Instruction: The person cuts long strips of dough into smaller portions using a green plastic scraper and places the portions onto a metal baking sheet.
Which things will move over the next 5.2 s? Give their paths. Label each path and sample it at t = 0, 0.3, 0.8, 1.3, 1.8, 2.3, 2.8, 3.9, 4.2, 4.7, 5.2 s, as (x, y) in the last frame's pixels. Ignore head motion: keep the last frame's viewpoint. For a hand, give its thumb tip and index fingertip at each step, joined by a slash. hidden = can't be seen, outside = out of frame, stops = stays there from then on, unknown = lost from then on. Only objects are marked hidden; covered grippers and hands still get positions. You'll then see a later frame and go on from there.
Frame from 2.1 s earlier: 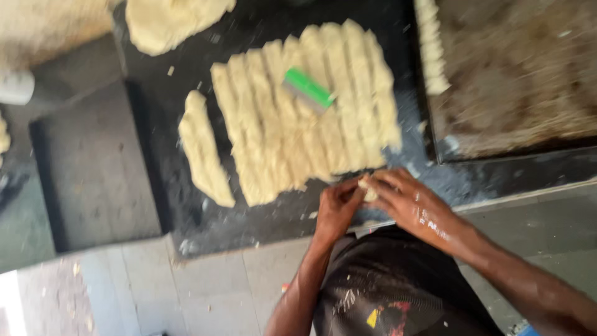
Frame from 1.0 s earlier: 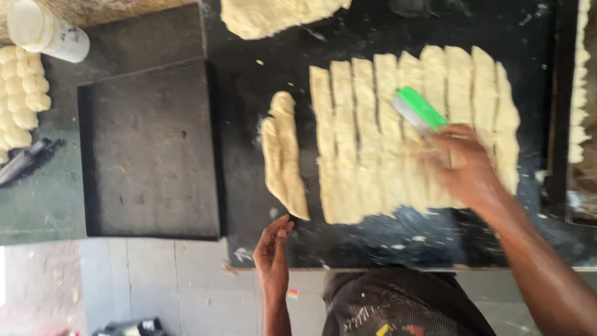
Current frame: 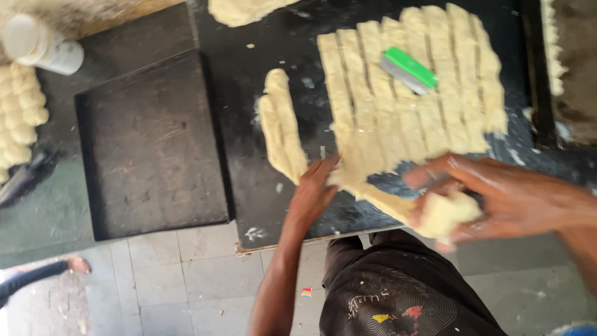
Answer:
green plastic dough scraper: (408, 71) (408, 71) (408, 71) (408, 71) (408, 71) (408, 71) (408, 71) (330, 160) (268, 192) (318, 191) (378, 176)
long dough strip: (396, 205) (409, 200) (397, 198) (422, 193) (417, 203) (412, 202) (410, 203) (401, 194) (418, 195) stops
left hand: (339, 185)/(336, 151) (347, 235)/(324, 193) (321, 231)/(288, 199) (463, 205)/(456, 183) (375, 222)/(370, 204) (311, 241)/(303, 212) (285, 241)/(286, 217) (294, 237)/(271, 208) (265, 234)/(252, 214) (259, 214)/(258, 200) (285, 231)/(282, 211)
right hand: (453, 241)/(414, 185) (502, 203)/(480, 183) (494, 205)/(489, 178) (542, 190)/(545, 164) (426, 242)/(449, 189) (330, 257)/(349, 209) (292, 271)/(299, 217) (322, 161)/(328, 133) (270, 207)/(265, 187) (313, 204)/(316, 184) (371, 186)/(377, 169)

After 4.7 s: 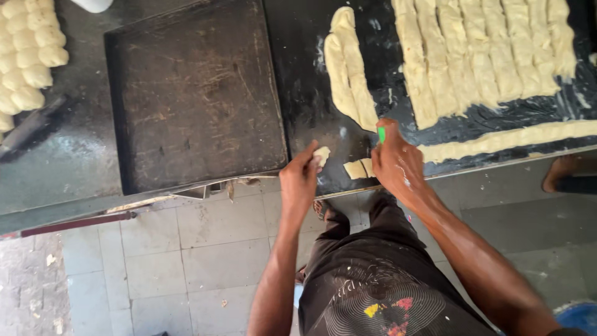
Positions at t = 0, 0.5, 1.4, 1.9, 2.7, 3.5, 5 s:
green plastic dough scraper: (381, 136) (445, 118) (530, 96) outside outside outside outside
small dough piece: hidden hidden (432, 134) (459, 130) (442, 136) (483, 107) (549, 92)
left hand: (318, 163)/(316, 148) (355, 173)/(348, 155) (401, 150)/(395, 143) (420, 148)/(412, 143) (404, 151)/(398, 144) (442, 132)/(437, 121) (490, 122)/(487, 105)
right hand: (378, 149)/(384, 125) (440, 126)/(451, 105) (529, 101)/(556, 75) outside outside outside (501, 126)/(496, 118)

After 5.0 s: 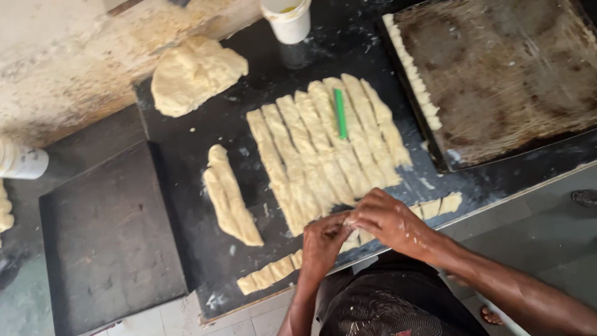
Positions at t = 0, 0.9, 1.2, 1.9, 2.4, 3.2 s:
dark grey cloth: hidden outside outside outside (171, 25) (250, 140)
small dough piece: (352, 222) (483, 131) (443, 126) hidden hidden (428, 125)
left hand: (351, 226)/(349, 209) (356, 188)/(357, 180) (375, 188)/(376, 181) (295, 221)/(287, 207) (248, 183)/(218, 172) (228, 154)/(251, 136)
right hand: (357, 231)/(353, 223) (476, 140)/(478, 135) (437, 130)/(434, 129) (236, 70)/(204, 29) outside (278, 180)/(253, 140)

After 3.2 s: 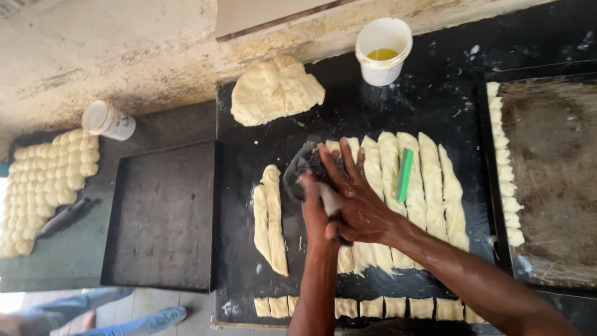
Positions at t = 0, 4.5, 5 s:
dark grey cloth: (312, 175) (329, 251) (301, 186)
left hand: (288, 181)/(316, 168) (309, 233)/(335, 235) (273, 221)/(302, 188)

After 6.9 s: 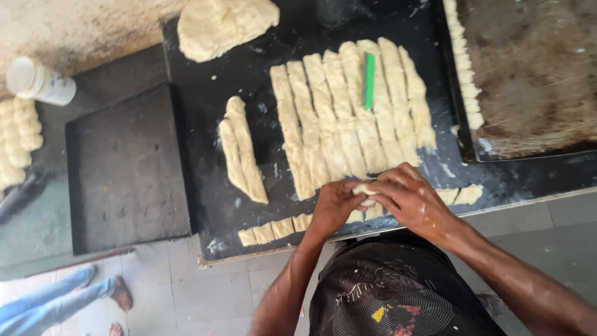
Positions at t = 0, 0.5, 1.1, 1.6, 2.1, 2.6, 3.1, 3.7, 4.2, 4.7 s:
small dough piece: (365, 191) (363, 196) (406, 182) (467, 173) (473, 141) stops
small dough piece: hidden hidden hidden hidden hidden (391, 175) (339, 178) (362, 193) (371, 191) (404, 183)
left hand: (371, 196)/(373, 184) (365, 207)/(363, 192) (400, 194)/(397, 182) (449, 178)/(463, 167) (440, 198)/(442, 186) (388, 182)/(389, 171) (344, 179)/(341, 167) (362, 202)/(360, 177) (371, 206)/(369, 189) (397, 179)/(395, 168)
right hand: (379, 203)/(373, 188) (373, 201)/(367, 190) (413, 186)/(407, 168) (477, 176)/(472, 168) (521, 136)/(516, 125) (434, 206)/(438, 203) (355, 205)/(339, 199) (367, 197)/(361, 185) (382, 199)/(376, 181) (412, 177)/(408, 161)

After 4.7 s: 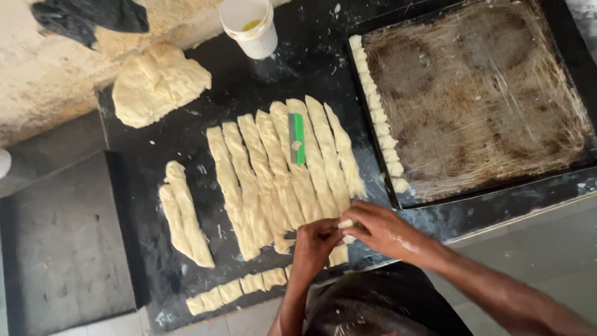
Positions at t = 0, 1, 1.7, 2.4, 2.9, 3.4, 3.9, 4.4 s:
small dough piece: (347, 229) (372, 34) (363, 39) stops
small dough piece: hidden hidden (270, 257) (295, 257) (313, 243) (348, 190) (399, 34) (360, 48)
left hand: (340, 225)/(338, 213) (307, 225)/(307, 212) (274, 262)/(266, 246) (291, 261)/(298, 242) (315, 240)/(309, 230) (343, 198)/(351, 192) (301, 181)/(306, 170) (326, 275)/(331, 261)
right hand: (350, 225)/(346, 207) (378, 26)/(376, 24) (305, 221)/(303, 217) (306, 271)/(295, 260) (330, 268)/(327, 266) (362, 208)/(345, 194) (389, 39)/(386, 32) (379, 45)/(388, 19)

